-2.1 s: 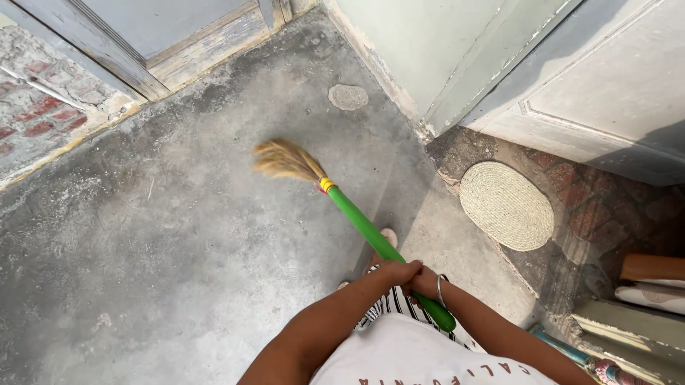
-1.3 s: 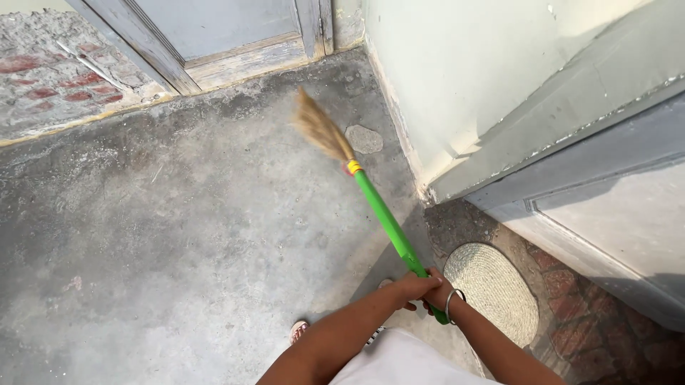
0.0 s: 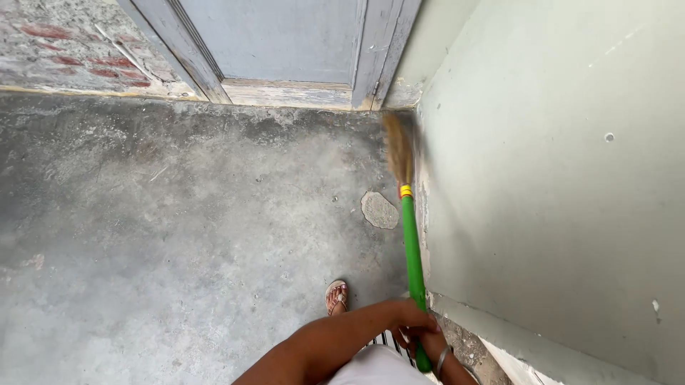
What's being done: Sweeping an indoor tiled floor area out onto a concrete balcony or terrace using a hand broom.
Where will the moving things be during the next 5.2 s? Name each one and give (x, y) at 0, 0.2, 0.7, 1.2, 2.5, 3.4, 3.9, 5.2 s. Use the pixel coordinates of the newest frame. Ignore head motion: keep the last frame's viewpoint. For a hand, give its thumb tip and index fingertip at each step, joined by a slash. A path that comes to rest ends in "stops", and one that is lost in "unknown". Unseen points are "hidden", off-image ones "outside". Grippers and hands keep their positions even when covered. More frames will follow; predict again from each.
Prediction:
grass broom with green handle: (410, 225) (391, 209) (404, 197) (325, 191) (243, 314) outside outside outside
left hand: (437, 327)/(424, 324) (423, 280)/(416, 284) (433, 254)/(421, 260) (415, 241)/(405, 246) (331, 348)/(288, 338) outside outside outside
right hand: (411, 324)/(411, 318) (405, 281)/(405, 282) (411, 267)/(410, 273) (409, 244)/(406, 230) outside outside outside outside

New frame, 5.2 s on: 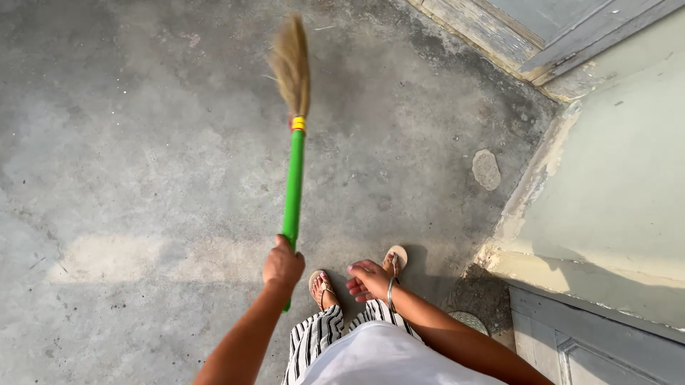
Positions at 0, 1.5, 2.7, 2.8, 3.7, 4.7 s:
grass broom with green handle: (296, 158) (478, 121) (437, 20) (463, 29) outside outside
left hand: (299, 251)/(282, 242) (487, 160)/(467, 175) (490, 92)/(470, 110) (486, 87)/(473, 108) outside/(483, 4) outside
right hand: (353, 268)/(355, 267) (460, 176)/(460, 181) (463, 103)/(464, 101) (465, 105)/(465, 105) (470, 27)/(471, 20) (443, 12)/(442, 12)

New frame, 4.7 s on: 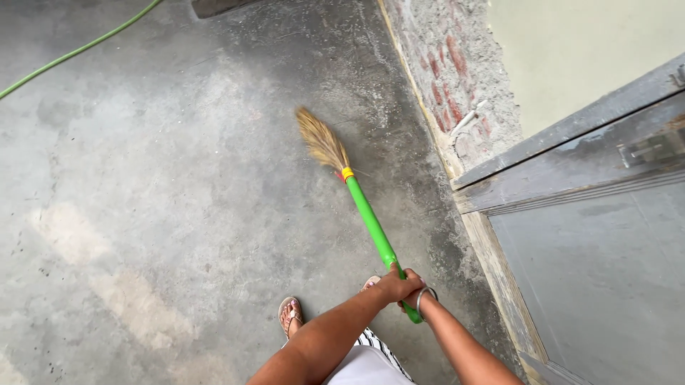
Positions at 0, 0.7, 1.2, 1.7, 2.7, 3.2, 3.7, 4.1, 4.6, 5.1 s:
grass broom with green handle: (359, 198) (276, 230) (272, 304) (159, 249) (200, 250) (325, 267) (273, 163) (351, 142) (382, 155) (383, 113)
left hand: (423, 282)/(393, 267) (325, 296)/(312, 291) (219, 345)/(221, 321) (145, 334)/(128, 334) (143, 340)/(132, 339) (279, 278)/(277, 265) (280, 215)/(272, 228) (378, 223)/(370, 227) (399, 211)/(388, 209) (399, 161)/(388, 166)
right hand: (395, 290)/(396, 288) (299, 323)/(301, 320) (279, 341)/(285, 332) (260, 338)/(264, 328) (248, 339)/(253, 330) (297, 312)/(299, 307) (363, 244)/(364, 241) (375, 249)/(379, 235) (403, 234)/(408, 233) (388, 178)/(387, 182)

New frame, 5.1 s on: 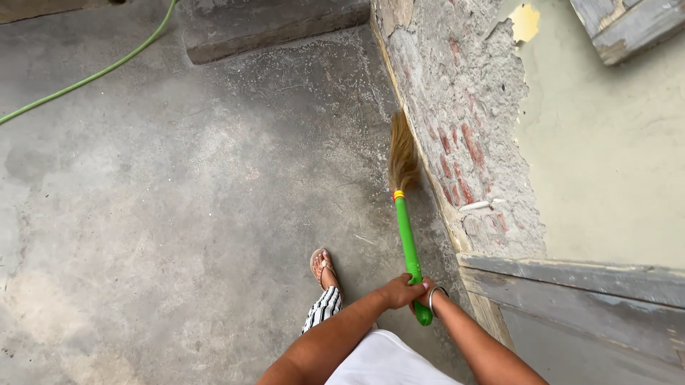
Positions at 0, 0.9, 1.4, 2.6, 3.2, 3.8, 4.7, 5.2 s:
grass broom with green handle: (404, 218) (338, 132) (378, 81) (313, 77) (259, 140) (266, 204) (245, 245) (221, 144)
left hand: (426, 289)/(409, 279) (388, 180)/(366, 184) (414, 127)/(393, 130) (374, 108)/(359, 126) (320, 170)/(286, 171) (240, 252)/(232, 244) (214, 305)/(200, 305) (236, 231)/(222, 226)
right hand: (409, 289)/(407, 292) (372, 204)/(374, 202) (396, 148)/(397, 151) (382, 139)/(382, 127) (308, 193)/(311, 194) (294, 199)/(295, 198) (298, 221)/(300, 218) (274, 204)/(286, 204)

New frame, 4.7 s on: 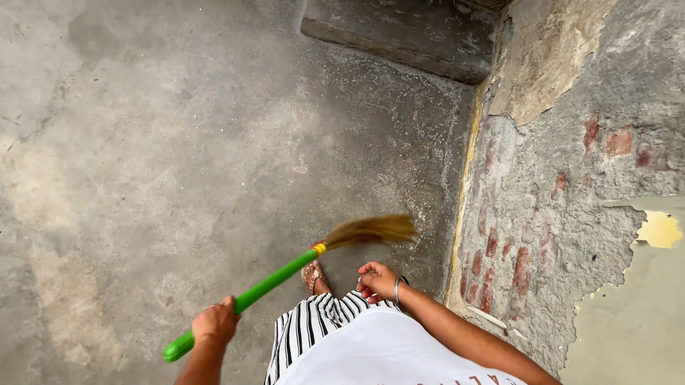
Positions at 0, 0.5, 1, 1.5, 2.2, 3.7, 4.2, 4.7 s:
grass broom with green handle: (293, 266) (330, 169) (423, 184) (492, 165) (504, 139) (438, 35) (372, 21) (425, 117)
left hand: (242, 313)/(228, 305) (305, 263)/(292, 249) (438, 220)/(420, 218) (498, 207)/(474, 203) (512, 175)/(499, 187) (479, 77)/(445, 66) (412, 67)/(392, 70) (400, 155)/(387, 138)
right hand: (360, 279)/(360, 273) (348, 254)/(354, 253) (425, 232)/(426, 226) (479, 208)/(480, 204) (521, 203)/(518, 190) (462, 87)/(458, 78) (421, 72)/(412, 65) (469, 136)/(457, 135)

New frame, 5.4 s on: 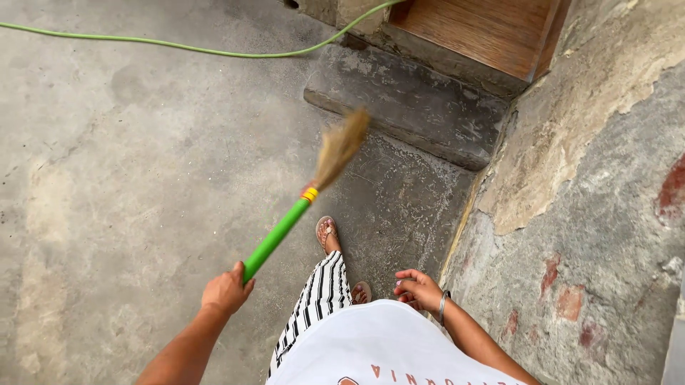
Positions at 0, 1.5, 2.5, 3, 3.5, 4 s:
grass broom with green handle: (289, 219) (234, 130) (393, 150) (297, 120) (351, 264) (239, 267)
left hand: (257, 278)/(242, 272) (239, 172)/(223, 176) (385, 83)/(384, 94) (371, 103)/(375, 110) (340, 185)/(349, 195) (309, 213)/(324, 209)
right hand: (400, 283)/(397, 276) (315, 131)/(313, 132) (397, 90)/(388, 91) (351, 95)/(346, 84) (353, 190)/(341, 196) (309, 219)/(291, 210)

